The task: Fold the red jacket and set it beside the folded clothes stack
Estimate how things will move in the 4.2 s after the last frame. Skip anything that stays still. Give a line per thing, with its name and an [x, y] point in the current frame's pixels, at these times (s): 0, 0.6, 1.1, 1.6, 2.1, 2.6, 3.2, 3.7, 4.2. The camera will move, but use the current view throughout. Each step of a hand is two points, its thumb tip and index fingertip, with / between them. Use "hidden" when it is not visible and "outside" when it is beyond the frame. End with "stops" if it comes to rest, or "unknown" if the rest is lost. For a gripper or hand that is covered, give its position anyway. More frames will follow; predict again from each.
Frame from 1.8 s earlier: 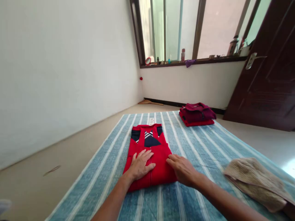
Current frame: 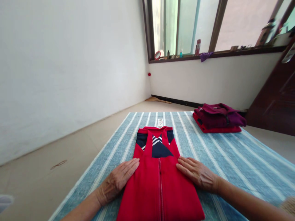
red jacket with navy panels: [159, 169] [159, 173] [170, 217] [167, 192] [165, 180] [165, 178] [165, 176] [161, 173] [162, 175]
right hand: [185, 175]/[175, 166] [183, 179]/[175, 166] outside [192, 179]/[191, 186] [187, 170]/[183, 164] [185, 168]/[182, 163] [176, 154]/[175, 145] [166, 154]/[164, 152] [167, 153]/[165, 154]

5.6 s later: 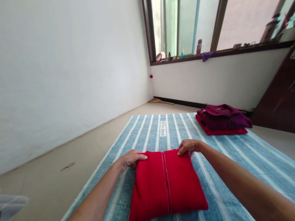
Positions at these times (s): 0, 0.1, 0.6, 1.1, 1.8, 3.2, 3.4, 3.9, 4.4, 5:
red jacket with navy panels: [166, 182] [166, 182] [164, 177] outside outside outside outside outside outside outside
left hand: [147, 157]/[145, 160] [147, 158]/[146, 161] [142, 155]/[143, 146] outside outside [165, 207]/[162, 206] [165, 207]/[162, 205] [163, 210]/[160, 202] outside outside
right hand: [179, 156]/[179, 156] [179, 157]/[179, 155] [181, 149]/[180, 146] outside outside outside outside outside unknown

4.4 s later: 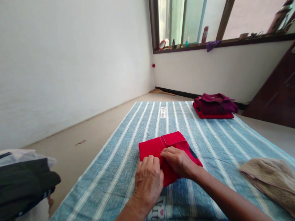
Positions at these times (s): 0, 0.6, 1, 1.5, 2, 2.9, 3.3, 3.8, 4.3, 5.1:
left hand: [158, 169]/[160, 168] [153, 167]/[157, 172] [152, 168]/[156, 173] [158, 161]/[160, 163] [155, 161]/[158, 164] [154, 163]/[158, 166] [155, 162]/[158, 167] [160, 161]/[160, 161] [172, 148]/[174, 148] [172, 145]/[177, 144]

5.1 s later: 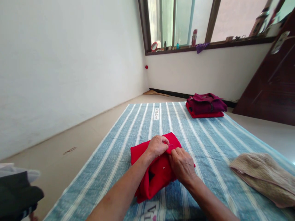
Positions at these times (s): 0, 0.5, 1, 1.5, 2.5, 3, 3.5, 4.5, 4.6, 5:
left hand: [164, 148]/[170, 147] [165, 153]/[167, 155] [167, 150]/[168, 155] [167, 151]/[169, 155] [165, 154]/[165, 154] [169, 144]/[165, 149] unknown
right hand: [173, 153]/[172, 159] [173, 153]/[172, 160] [174, 152]/[173, 158] [175, 151]/[172, 156] [173, 157]/[172, 160] [174, 157]/[172, 155] [185, 175]/[184, 180] [170, 169]/[165, 175] [169, 169]/[165, 176] [171, 165]/[170, 170]

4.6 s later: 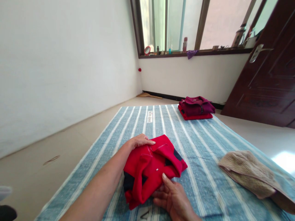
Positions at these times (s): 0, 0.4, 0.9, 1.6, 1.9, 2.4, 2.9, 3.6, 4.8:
red jacket with navy panels: [153, 169] [150, 170] [156, 173] [154, 175] stops
right hand: [163, 173]/[159, 180] [164, 169]/[164, 174] [164, 146]/[163, 148] [157, 146]/[155, 147] [153, 158]/[151, 161] [151, 192]/[156, 196] [150, 190]/[155, 195] [159, 203]/[151, 200] [153, 197]/[148, 201]

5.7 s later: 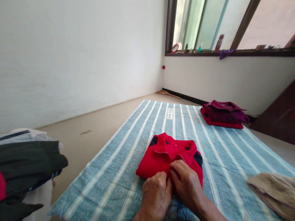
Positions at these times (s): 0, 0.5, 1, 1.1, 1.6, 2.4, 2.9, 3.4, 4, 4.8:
left hand: [165, 178]/[167, 185] [164, 179]/[167, 183] [168, 166]/[172, 162] [169, 167]/[172, 162] [171, 168]/[173, 161] [173, 168]/[177, 159] [176, 168]/[177, 159] [176, 168]/[177, 159] [176, 168]/[176, 158] [175, 168]/[180, 157]
right hand: [174, 169]/[169, 173] [175, 164]/[168, 164] [174, 160]/[169, 165] [174, 163]/[169, 168] [185, 162]/[180, 157] [188, 163]/[182, 163] [187, 164]/[184, 166] [187, 156]/[184, 157] [189, 158]/[188, 160] [186, 157]/[188, 161]

